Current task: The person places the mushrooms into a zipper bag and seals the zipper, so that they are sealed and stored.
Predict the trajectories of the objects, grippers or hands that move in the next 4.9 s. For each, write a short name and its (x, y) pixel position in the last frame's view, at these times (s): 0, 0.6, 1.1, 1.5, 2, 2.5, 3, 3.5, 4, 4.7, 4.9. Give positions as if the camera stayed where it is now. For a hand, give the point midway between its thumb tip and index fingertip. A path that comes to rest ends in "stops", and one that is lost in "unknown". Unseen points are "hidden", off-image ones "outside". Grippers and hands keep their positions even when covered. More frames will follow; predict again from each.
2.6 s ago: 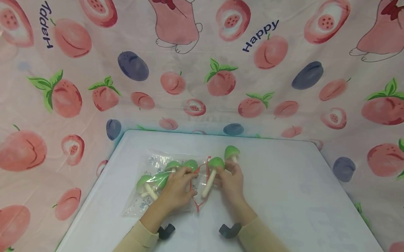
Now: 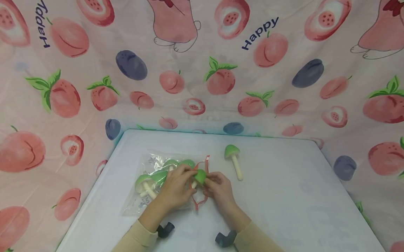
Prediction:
green-capped toy mushroom: (197, 182) (197, 183) (195, 183) (195, 183) (194, 182) (191, 182) (190, 181) stops
right hand: (206, 177) (207, 179) (206, 182) (207, 177) (207, 178) (203, 181) (202, 177) (199, 180) (198, 180) (207, 173) (211, 171)

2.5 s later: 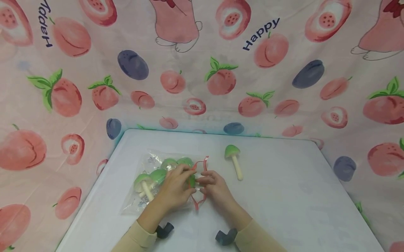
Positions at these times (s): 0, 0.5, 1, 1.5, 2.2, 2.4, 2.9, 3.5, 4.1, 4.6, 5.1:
right hand: (203, 181) (201, 178) (199, 180) (198, 181) (207, 174) (211, 171) (221, 167) (233, 160) (241, 155) (243, 153) (241, 150)

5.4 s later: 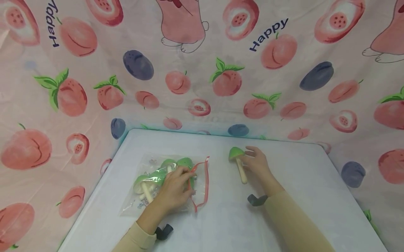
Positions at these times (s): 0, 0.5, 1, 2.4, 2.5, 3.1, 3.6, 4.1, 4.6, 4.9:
green-capped toy mushroom: (239, 163) (239, 164) (238, 165) (229, 173) (227, 174) (219, 178) (214, 178) (209, 179) (202, 183) (202, 183)
right hand: (244, 151) (242, 150) (240, 151) (233, 160) (232, 160) (225, 164) (222, 167) (218, 169) (212, 173) (211, 174)

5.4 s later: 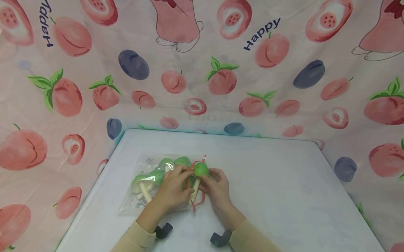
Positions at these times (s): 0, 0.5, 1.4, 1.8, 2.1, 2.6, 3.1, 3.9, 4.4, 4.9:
green-capped toy mushroom: (198, 180) (197, 179) (194, 177) (191, 177) stops

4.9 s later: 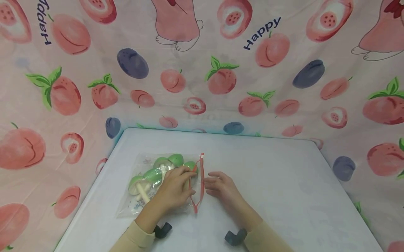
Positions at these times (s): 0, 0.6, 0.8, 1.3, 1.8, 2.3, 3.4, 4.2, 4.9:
clear zipper bag with red seal: (162, 184) (162, 185) (162, 185) (162, 185) (162, 185) (163, 185) (165, 186) (168, 186) (173, 188)
green-capped toy mushroom: (189, 174) (189, 174) (189, 174) (189, 174) (189, 174) (189, 174) (189, 174) (193, 179) (197, 178)
left hand: (197, 182) (197, 181) (197, 180) (196, 176) (194, 170) (193, 160) (200, 150) stops
right hand: (209, 179) (210, 184) (211, 187) (210, 192) (206, 197) (201, 202) (201, 205) (207, 204) (213, 203)

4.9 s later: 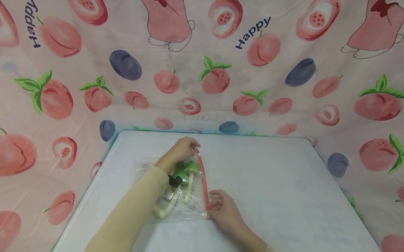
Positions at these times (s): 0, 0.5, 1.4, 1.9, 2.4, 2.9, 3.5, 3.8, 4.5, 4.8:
clear zipper bag with red seal: (169, 189) (170, 192) (172, 196) (174, 198) (175, 198) (176, 199) (177, 200) (179, 201) (182, 203) (182, 204)
green-capped toy mushroom: (191, 178) (193, 179) (195, 180) (195, 180) (196, 181) (197, 182) (198, 184) (200, 187) (203, 192) (203, 193)
left hand: (198, 150) (196, 148) (195, 147) (194, 147) (196, 148) (198, 149) (202, 151) (205, 153) (211, 158) (212, 159)
right hand: (209, 203) (216, 200) (221, 199) (222, 199) (221, 195) (224, 178) (217, 166) (214, 163) stops

